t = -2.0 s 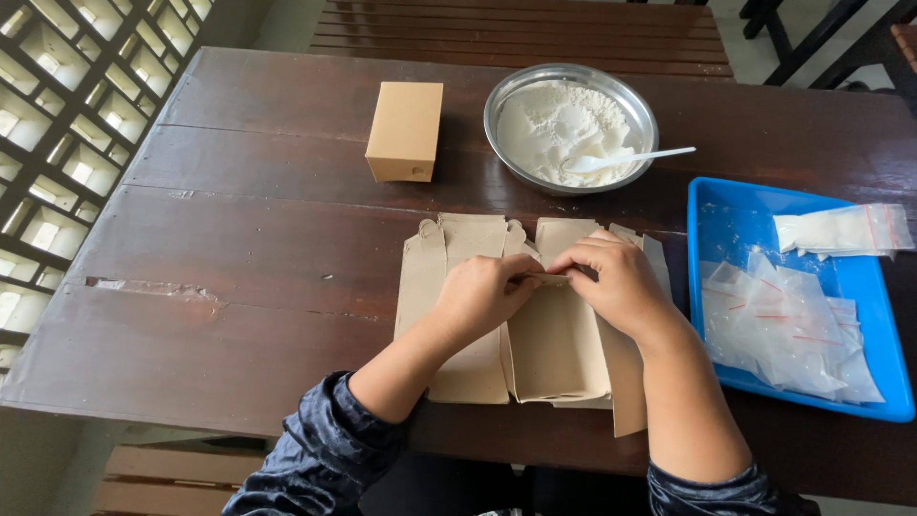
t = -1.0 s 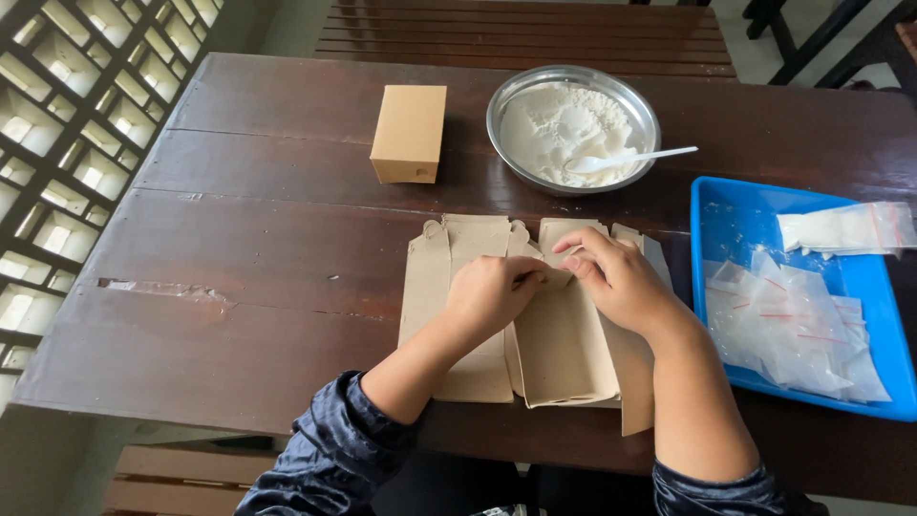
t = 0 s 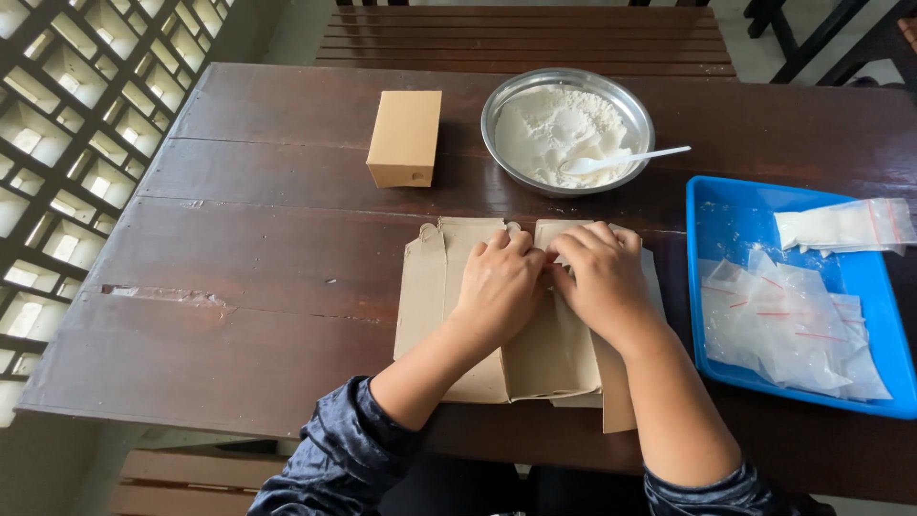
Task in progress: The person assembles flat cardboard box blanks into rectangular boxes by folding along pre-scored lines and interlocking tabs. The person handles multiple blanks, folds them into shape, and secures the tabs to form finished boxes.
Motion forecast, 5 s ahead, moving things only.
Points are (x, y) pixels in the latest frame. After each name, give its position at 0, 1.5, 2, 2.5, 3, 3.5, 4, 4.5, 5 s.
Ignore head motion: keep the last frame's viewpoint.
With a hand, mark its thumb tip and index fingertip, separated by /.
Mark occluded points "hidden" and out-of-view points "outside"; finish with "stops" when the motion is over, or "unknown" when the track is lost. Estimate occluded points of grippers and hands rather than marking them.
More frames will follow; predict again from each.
brown cardboard clamshell box: (556, 344) (540, 309) (541, 314) (537, 314) (532, 313) (544, 312) (550, 288) (551, 286) (547, 297)
left hand: (534, 281)/(531, 271) (513, 254)/(518, 219) (521, 239)/(533, 237) (522, 242)/(532, 234) (521, 241)/(528, 230) (528, 233)/(545, 229) (495, 223)/(509, 230) (491, 221)/(516, 214) (472, 281)/(500, 251)
right hand: (553, 269)/(553, 258) (552, 249)/(551, 217) (546, 251)/(552, 244) (548, 238)/(547, 248) (533, 242)/(524, 248) (541, 238)/(544, 242) (612, 221)/(659, 178) (626, 242)/(648, 185) (607, 228)/(614, 206)

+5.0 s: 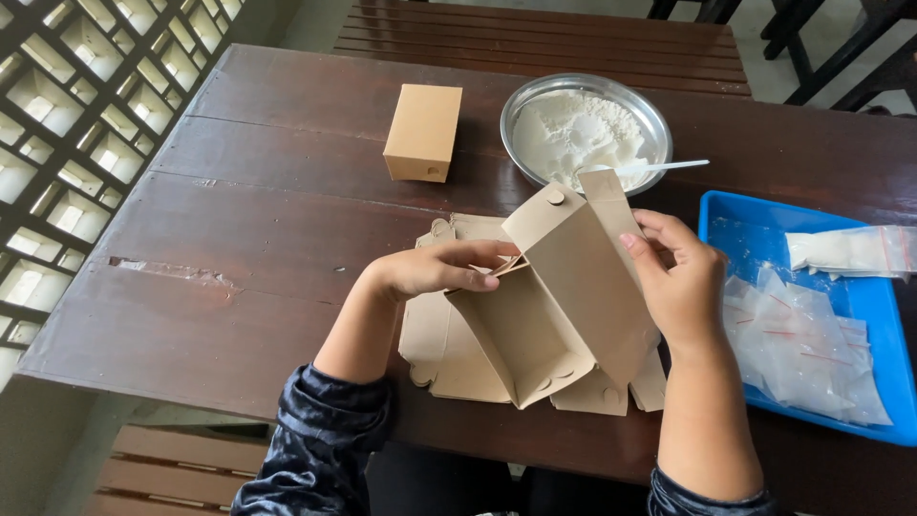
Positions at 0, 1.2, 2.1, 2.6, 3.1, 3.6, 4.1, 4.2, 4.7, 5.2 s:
brown cardboard clamshell box: (559, 301) (554, 293) (574, 257) (573, 251) (579, 246) (583, 244) (616, 264) (623, 265) stops
left hand: (486, 280)/(514, 252) (500, 215)/(511, 212) (517, 240)/(524, 223) (527, 249)/(525, 249) (536, 254)/(531, 249) (534, 256)/(529, 256) (544, 261)/(552, 247) (553, 266)/(566, 247) (556, 273)/(549, 217) (515, 252)/(532, 206)
right hand: (624, 237)/(633, 216) (623, 229)/(612, 222) (559, 243)/(574, 247) (576, 240)/(576, 244) (554, 253)/(559, 251) (559, 266)/(551, 270) (554, 261)/(570, 240) (552, 257)/(570, 236) (562, 253)/(559, 259) (546, 252)/(544, 250)

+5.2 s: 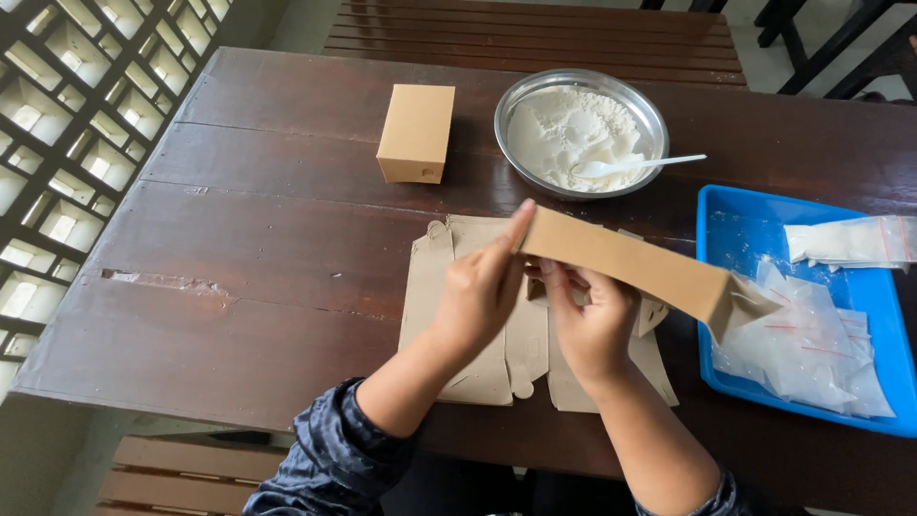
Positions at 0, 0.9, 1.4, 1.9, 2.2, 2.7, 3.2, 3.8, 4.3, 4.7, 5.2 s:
brown cardboard clamshell box: (623, 269) (551, 241) (534, 278) (557, 281) (560, 282) (554, 283) (555, 284) stops
left hand: (512, 255)/(527, 209) (464, 209)/(455, 163) (469, 207)/(470, 190) (619, 251)/(591, 255) (607, 241)/(586, 240) (580, 238)/(583, 227) (578, 244)/(576, 231) (589, 255)/(581, 251) (595, 261)/(586, 255) (581, 250)/(587, 240) (584, 252)/(579, 240)
right hand: (543, 255)/(541, 253) (666, 223)/(675, 219) (632, 241)/(640, 232) (623, 250)/(634, 231) (621, 260)/(631, 232) (633, 251)/(631, 228) (627, 253)/(625, 239) (618, 247)/(618, 252) (615, 250)/(617, 255) (608, 251)/(613, 260) (609, 247)/(610, 259)

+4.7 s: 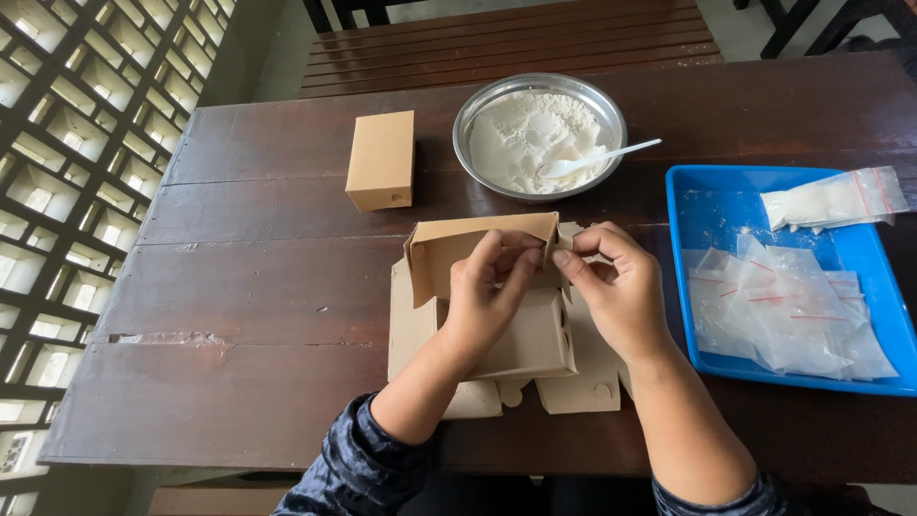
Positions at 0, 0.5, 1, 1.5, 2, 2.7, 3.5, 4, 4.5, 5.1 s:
brown cardboard clamshell box: (519, 298) (515, 297) (512, 297) (533, 277) (530, 303) (521, 293) (515, 293) (506, 285) (503, 285) (528, 299)
left hand: (532, 255)/(536, 244) (538, 255)/(532, 244) (541, 257)/(541, 251) (538, 319)/(533, 285) (470, 269)/(479, 215) (455, 275)/(475, 226) (446, 282)/(465, 213) (448, 254)/(471, 215) (441, 251)/(452, 207) (464, 247)/(463, 220)
right hand: (558, 251)/(566, 259) (555, 248)/(558, 259) (558, 255)/(564, 243) (599, 238)/(609, 246) (599, 234)/(611, 215) (596, 265)/(587, 190) (575, 255)/(556, 193) (576, 235)/(564, 209) (579, 259)/(584, 193) (583, 227)/(576, 226)

